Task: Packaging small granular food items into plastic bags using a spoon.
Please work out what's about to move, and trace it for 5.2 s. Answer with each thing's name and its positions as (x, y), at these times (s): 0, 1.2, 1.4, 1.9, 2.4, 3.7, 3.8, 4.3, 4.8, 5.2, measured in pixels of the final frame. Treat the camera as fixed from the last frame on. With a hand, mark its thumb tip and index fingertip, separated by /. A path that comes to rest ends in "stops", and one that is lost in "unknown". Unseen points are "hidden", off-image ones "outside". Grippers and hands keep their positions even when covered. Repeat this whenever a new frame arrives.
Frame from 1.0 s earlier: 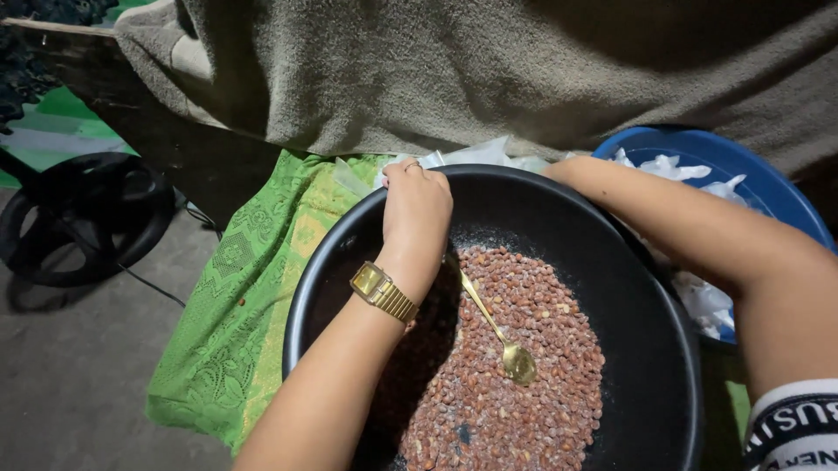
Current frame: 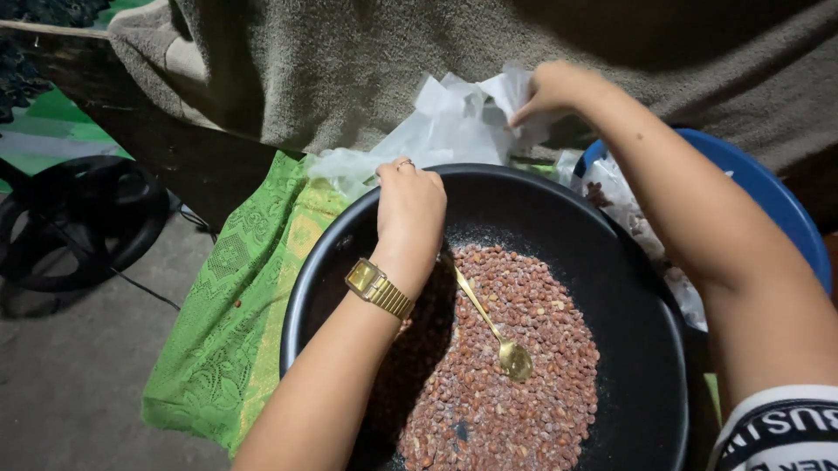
small clear plastic bag: hidden (478, 126) (445, 179) (439, 197) (427, 205) (459, 236) (462, 248) (487, 236) stops
bunch of empty translucent plastic bags: (439, 131) (489, 165) stops
left hand: (423, 216)/(419, 178) (431, 119)/(465, 116) (442, 119)/(444, 108) (414, 118)/(413, 106) (444, 147)/(426, 168) (489, 186)/(472, 209) (491, 198)/(484, 194) (499, 176)/(476, 213) (491, 189)/(487, 200) (489, 185)/(477, 210)
right hand: (505, 123)/(531, 116) (526, 168)/(544, 109) (474, 227)/(474, 192) (478, 289)/(478, 283) (500, 194)/(469, 207) (489, 195)/(490, 183) (493, 192)/(492, 181) (511, 173)/(496, 191) (504, 188)/(498, 188) (505, 189)/(494, 201)

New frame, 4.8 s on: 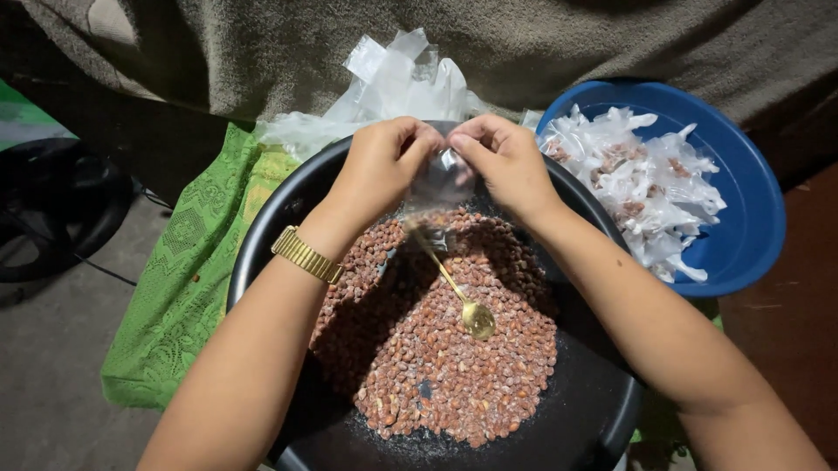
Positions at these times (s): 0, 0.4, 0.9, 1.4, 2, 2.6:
small clear plastic bag: (440, 186) (435, 188) (454, 193) (434, 179) (420, 172) (427, 208)
left hand: (439, 139)/(437, 153) (437, 136)/(428, 163) (460, 144)/(445, 183) (448, 147)/(447, 123) (452, 151)/(436, 117) (473, 193)/(454, 101)
right hand: (454, 140)/(449, 140) (456, 141)/(446, 154) (464, 134)/(456, 155) (466, 121)/(470, 104) (459, 144)/(445, 128) (464, 148)/(449, 143)

